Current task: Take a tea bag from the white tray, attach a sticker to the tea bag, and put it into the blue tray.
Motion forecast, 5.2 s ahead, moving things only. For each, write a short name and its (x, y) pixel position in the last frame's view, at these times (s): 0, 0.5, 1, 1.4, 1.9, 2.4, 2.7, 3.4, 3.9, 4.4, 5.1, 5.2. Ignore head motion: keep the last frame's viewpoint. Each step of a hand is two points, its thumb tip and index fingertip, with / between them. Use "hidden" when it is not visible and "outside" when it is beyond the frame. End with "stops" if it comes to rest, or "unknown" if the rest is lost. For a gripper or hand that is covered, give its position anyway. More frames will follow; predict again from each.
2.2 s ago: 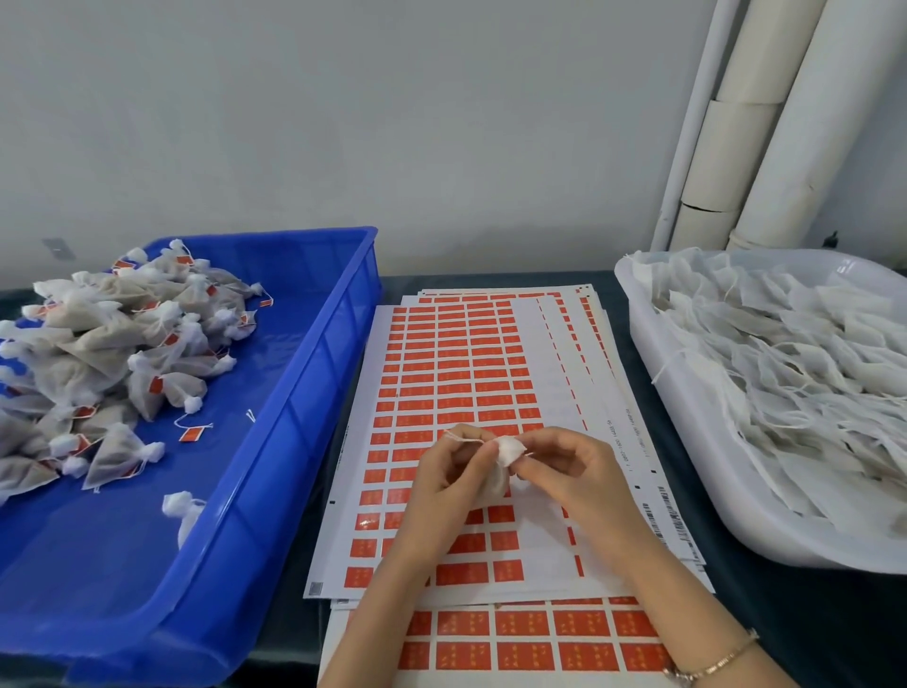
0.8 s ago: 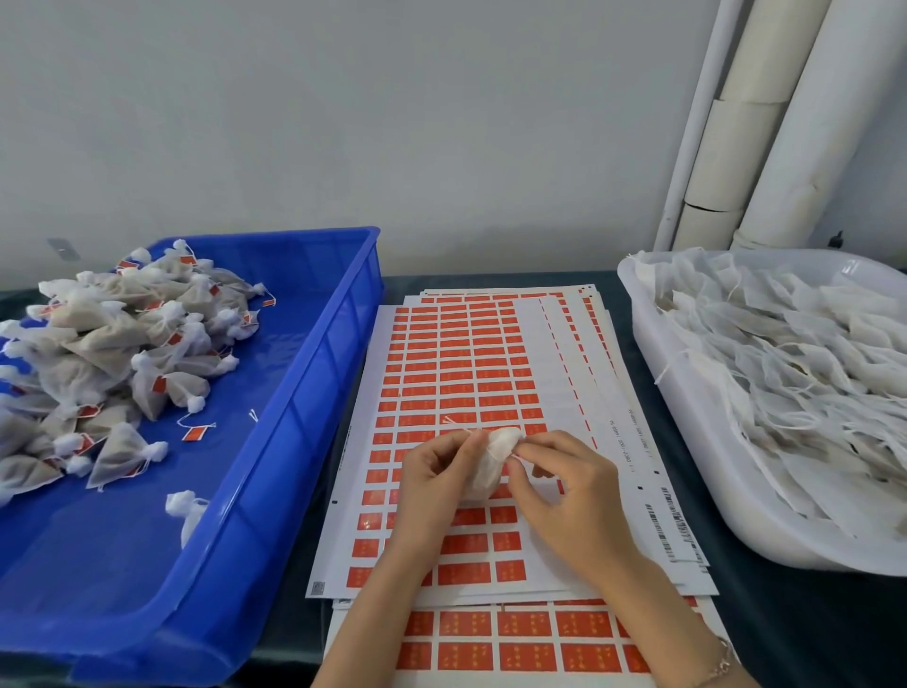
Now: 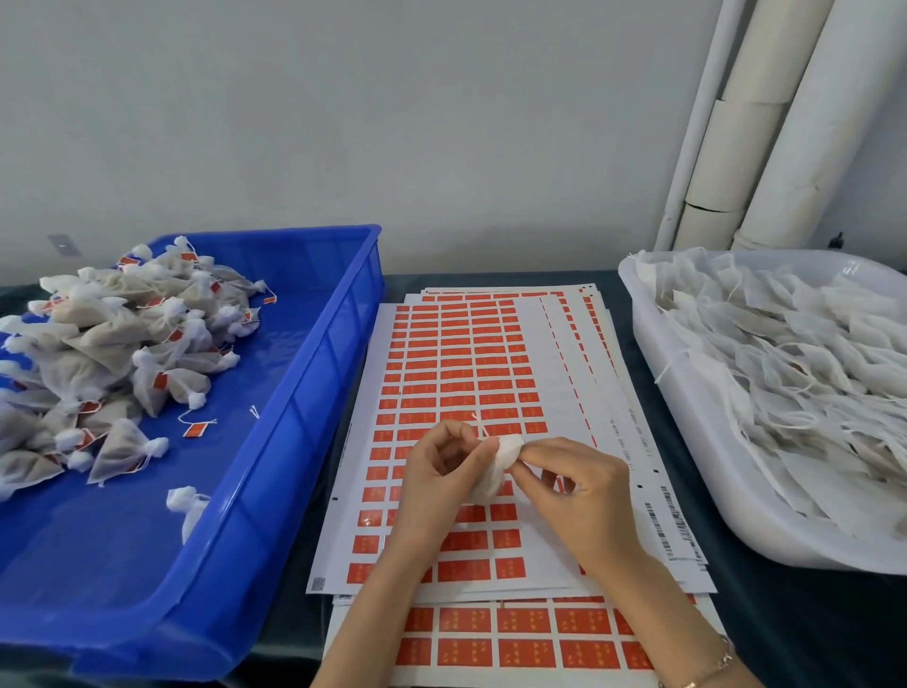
white tea bag with string: (496, 464) (498, 463) (503, 467) (504, 470) (498, 464) (494, 474) (492, 477) (491, 474) (491, 476) (483, 468) (484, 481) (481, 472)
left hand: (494, 444)/(485, 439) (495, 443)/(501, 436) (501, 447)/(500, 432) (500, 443)/(503, 432) (515, 449)/(518, 440) (514, 457)/(517, 457) (506, 447)/(511, 452) (517, 453)/(518, 455) (509, 446)/(515, 443) (498, 444)/(505, 435) (473, 434)/(498, 421) (467, 426)/(497, 418)
right hand: (505, 468)/(505, 445) (508, 466)/(507, 441) (508, 466)/(510, 443) (508, 465)/(507, 442) (506, 464)/(501, 444) (514, 456)/(514, 448) (521, 451)/(521, 444) (546, 435)/(549, 433) (541, 435)/(547, 431) (529, 449)/(533, 447) (534, 449)/(570, 387) (534, 450)/(569, 388)

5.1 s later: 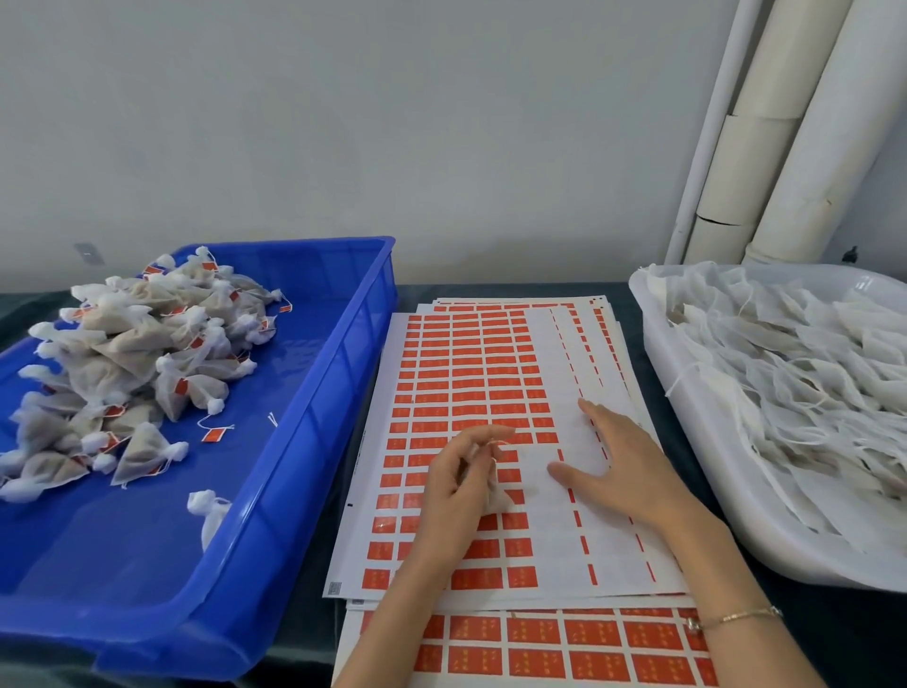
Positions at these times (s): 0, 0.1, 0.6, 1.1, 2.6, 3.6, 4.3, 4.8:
white tea bag with string: (495, 489) (492, 481) hidden hidden hidden hidden hidden (502, 461)
small red sticker: (546, 438) (546, 438) (546, 438) (546, 438) (546, 438) (547, 438) (544, 436) (519, 426)
left hand: (484, 443)/(509, 431) (479, 435)/(508, 428) (532, 430)/(540, 413) (529, 431)/(530, 418) (548, 441)/(545, 414) (560, 447)/(549, 419) (546, 431)/(543, 421) (509, 410)/(504, 408)
right hand: (544, 459)/(581, 398) (544, 460)/(579, 399) (543, 467)/(573, 407) (546, 460)/(564, 402) (575, 452)/(566, 439) (573, 446)/(564, 431) stops

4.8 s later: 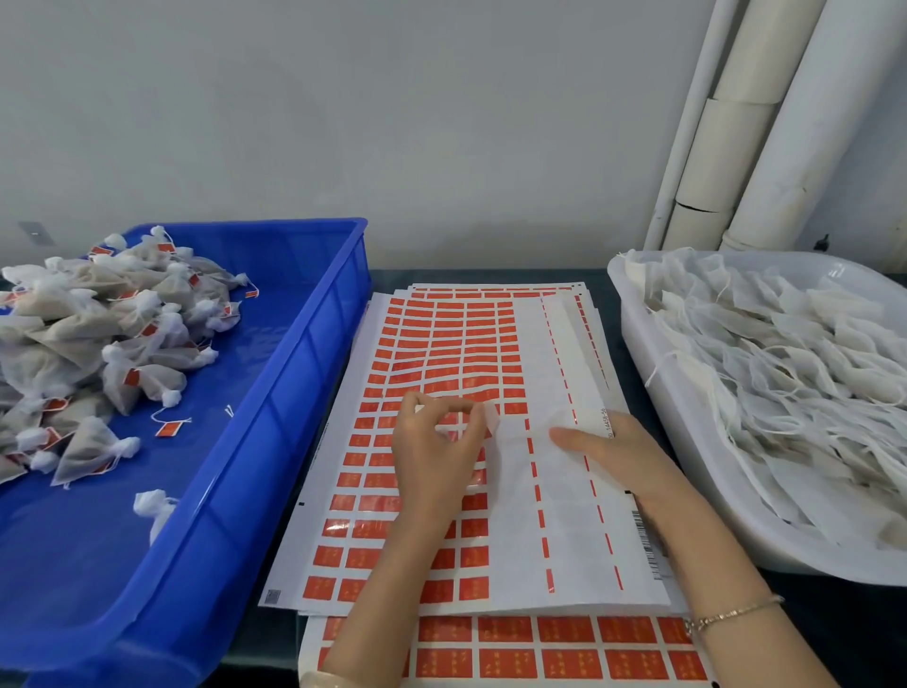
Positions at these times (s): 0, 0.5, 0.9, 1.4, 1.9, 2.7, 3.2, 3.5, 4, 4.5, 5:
white tea bag with string: (476, 454) (457, 440) (471, 446) (473, 460) (479, 460) (484, 444) (482, 444) (480, 444) stops
small red sticker: (492, 418) (492, 413) (521, 429) (539, 437) (548, 431) (553, 401) (535, 427) (534, 429) (529, 432) (520, 423) (527, 424)
left hand: (484, 401)/(478, 399) (492, 396)/(483, 394) (525, 414)/(521, 410) (491, 405)/(510, 395) (492, 411)/(509, 408) (524, 432)/(528, 431) (528, 434)/(531, 431) (526, 434)/(526, 431) (519, 430)/(524, 430) (509, 425)/(513, 425) (513, 428)/(520, 428)
right hand: (550, 431)/(546, 424) (546, 414)/(561, 372) (524, 428)/(526, 425) (540, 424)/(514, 426) (554, 412)/(505, 425) (565, 396)/(564, 395) (538, 421)/(538, 411) (539, 422)/(539, 412) (538, 422)/(536, 409) (526, 429)/(530, 410) (538, 420)/(535, 406)

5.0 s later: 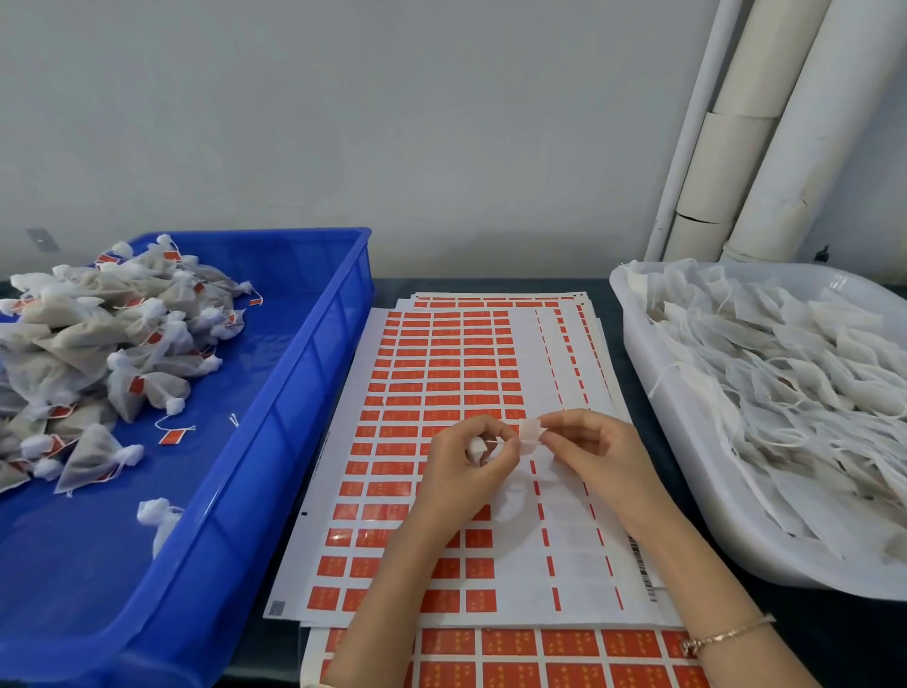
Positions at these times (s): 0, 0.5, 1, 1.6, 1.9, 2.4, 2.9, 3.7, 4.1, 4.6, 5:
white tea bag with string: (478, 451) (479, 454) (476, 472) (480, 486) (481, 485) (477, 469) (479, 465) (498, 462) (482, 448) (158, 366) (176, 418)
small red sticker: (530, 434) (536, 433) (523, 440) (517, 435) (518, 438) (528, 443) (530, 444) (550, 431) (497, 487) (204, 442) hidden
left hand: (517, 438)/(524, 438) (525, 434)/(534, 433) (511, 428)/(522, 434) (503, 420)/(512, 431) (505, 420)/(513, 429) (517, 428)/(526, 433) (524, 437)/(529, 441) (507, 436)/(509, 416) (487, 425)/(496, 405) (166, 343)/(184, 330) (189, 426)/(200, 388)
right hand: (541, 431)/(538, 416) (542, 425)/(541, 418) (537, 433)/(539, 417) (527, 447)/(520, 426) (519, 454)/(515, 433) (528, 430)/(527, 414) (528, 434)/(527, 429) (551, 420)/(547, 416) (482, 440)/(474, 417) (152, 404)/(161, 364) (202, 456)/(165, 416)

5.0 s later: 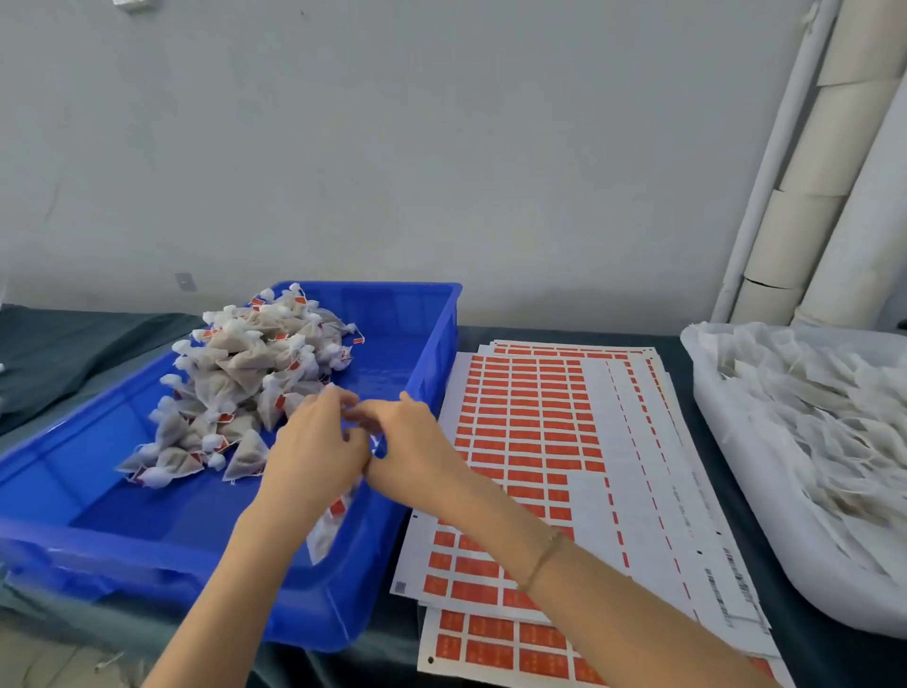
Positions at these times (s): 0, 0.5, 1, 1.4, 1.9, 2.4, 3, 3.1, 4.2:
white tea bag with string: (354, 422) (350, 466) stops
white tea bag with string: hidden hidden outside outside outside (859, 423) (571, 470) (561, 466) (553, 484)
left hand: (352, 431)/(357, 403) (831, 459)/(846, 441) outside outside (901, 415)/(899, 413) (869, 397)/(858, 405) (582, 432)/(571, 435) (560, 430)/(552, 430) (571, 446)/(562, 441)
right hand: (366, 453)/(340, 422) (842, 479)/(854, 440) outside outside outside outside/(894, 366) (587, 434)/(579, 422) (582, 433)/(579, 425) (577, 459)/(580, 446)

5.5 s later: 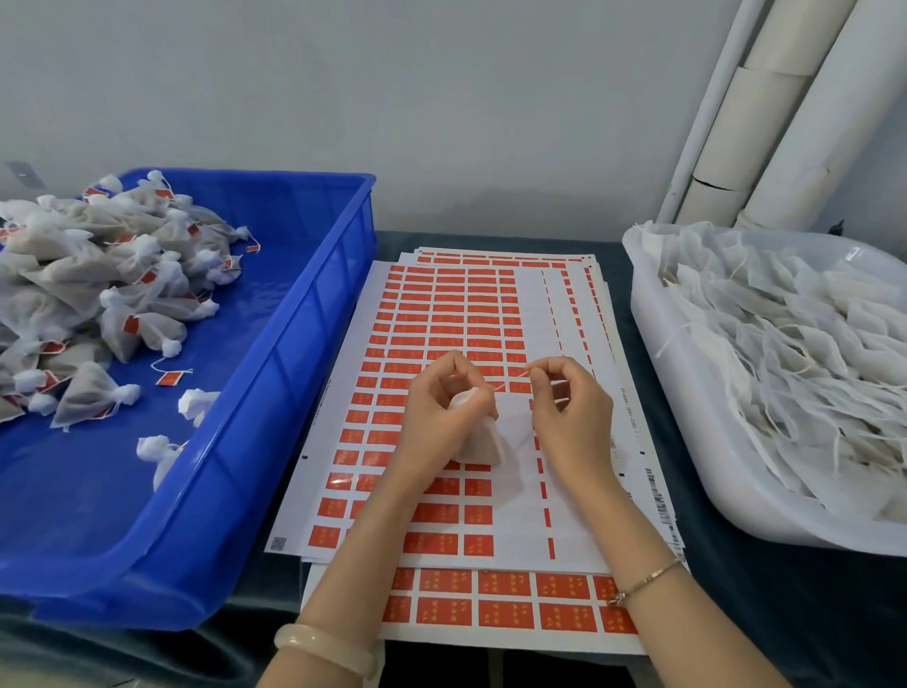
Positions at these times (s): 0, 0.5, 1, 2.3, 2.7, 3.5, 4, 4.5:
white tea bag with string: (478, 426) (478, 423) (497, 403) (464, 367) (486, 378) (487, 387) stops
left hand: (492, 390)/(491, 390) (509, 381)/(505, 374) (488, 369)/(515, 386) (474, 368)/(475, 343) (486, 387)/(494, 361) (486, 364)/(502, 368) (488, 367)/(488, 369) (477, 360)/(490, 375)
right hand: (531, 366)/(529, 364) (554, 352)/(537, 349) (585, 341)/(575, 331) (506, 378)/(504, 374) (485, 387)/(481, 381) (500, 375)/(489, 370) (506, 375)/(515, 363) (503, 392)/(501, 380)

